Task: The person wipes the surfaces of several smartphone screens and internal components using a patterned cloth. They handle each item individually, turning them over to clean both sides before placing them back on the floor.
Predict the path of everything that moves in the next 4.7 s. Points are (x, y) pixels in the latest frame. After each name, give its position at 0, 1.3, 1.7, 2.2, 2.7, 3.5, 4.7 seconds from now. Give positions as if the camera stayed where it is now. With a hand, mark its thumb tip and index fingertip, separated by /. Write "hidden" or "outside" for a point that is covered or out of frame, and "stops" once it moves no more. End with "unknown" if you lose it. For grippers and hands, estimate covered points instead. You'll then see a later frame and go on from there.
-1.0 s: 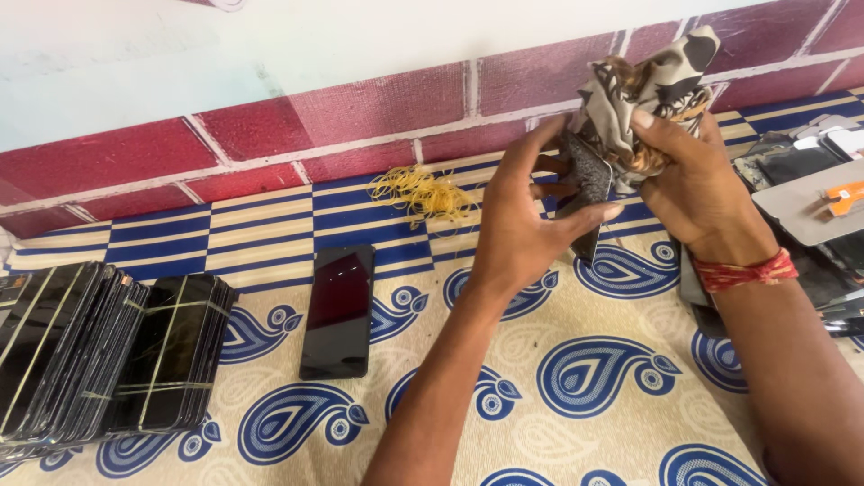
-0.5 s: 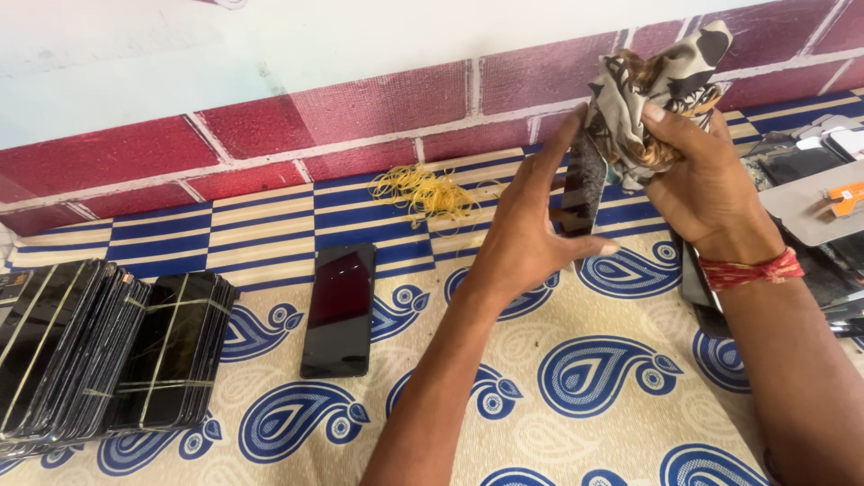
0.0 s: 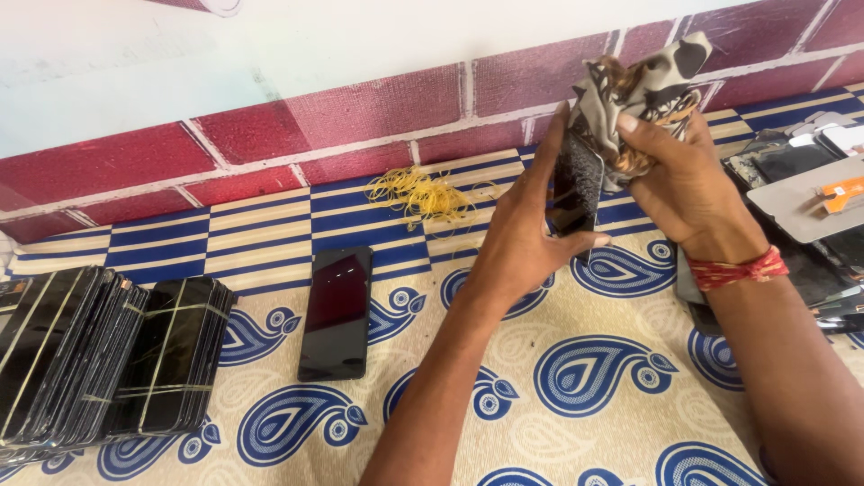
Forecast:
cracked phone screen with blue backing: (576, 189) (529, 174) (540, 180) (536, 189) (515, 159) (524, 161) (537, 172)
brown and grey patterned cloth: (637, 105) (598, 166) (649, 118) (583, 151) (537, 230) (618, 127) (600, 168)
left hand: (615, 243)/(559, 112) (543, 201)/(535, 164) (516, 184)/(557, 185) (506, 169)/(559, 174) (475, 166)/(509, 171) (512, 180)/(517, 154) (520, 231)/(488, 107)
right hand: (621, 119)/(617, 90) (582, 197)/(579, 157) (610, 133)/(617, 89) (571, 185)/(574, 124) (532, 249)/(512, 206) (596, 143)/(589, 107) (583, 150)/(567, 145)

